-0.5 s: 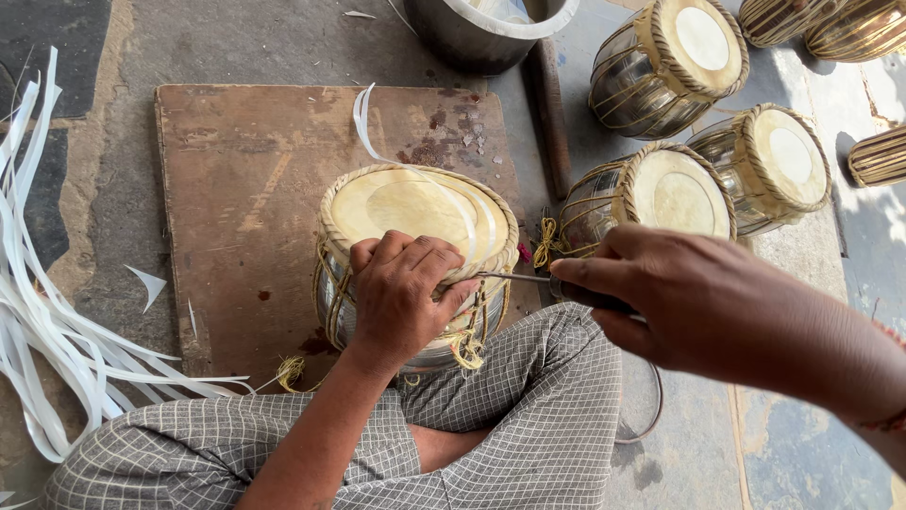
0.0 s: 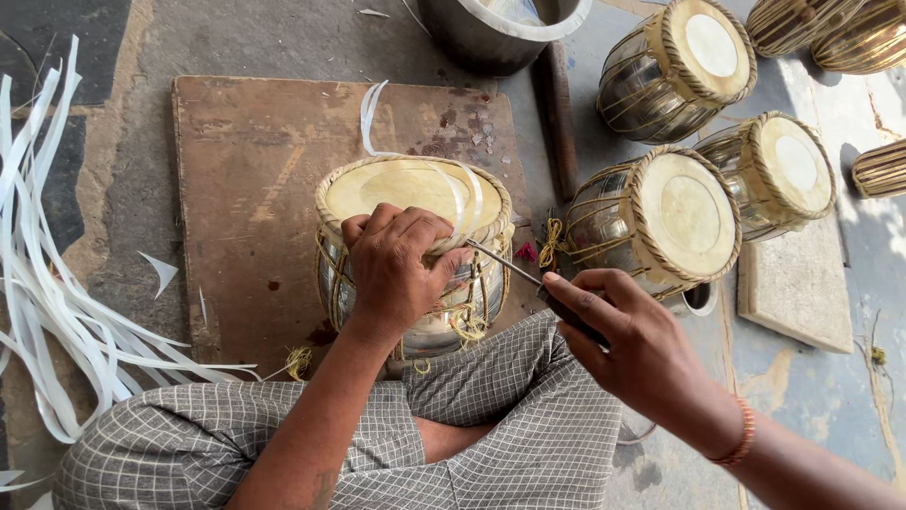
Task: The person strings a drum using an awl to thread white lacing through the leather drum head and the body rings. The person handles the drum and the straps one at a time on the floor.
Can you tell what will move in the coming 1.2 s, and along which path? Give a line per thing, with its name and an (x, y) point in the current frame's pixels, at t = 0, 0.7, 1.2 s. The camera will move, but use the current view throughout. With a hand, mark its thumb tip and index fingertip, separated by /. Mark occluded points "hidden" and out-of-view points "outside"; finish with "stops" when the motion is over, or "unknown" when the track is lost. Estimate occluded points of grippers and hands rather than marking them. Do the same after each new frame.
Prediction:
awl with dark wooden handle: (545, 290) (510, 306) (477, 346)
white lacing strap: (418, 160) (418, 160) (440, 190)
left hand: (469, 256)/(447, 238) (460, 260)/(443, 239) (471, 276)/(456, 262)
right hand: (559, 331)/(550, 280) (509, 346)/(521, 300) (484, 365)/(479, 329)

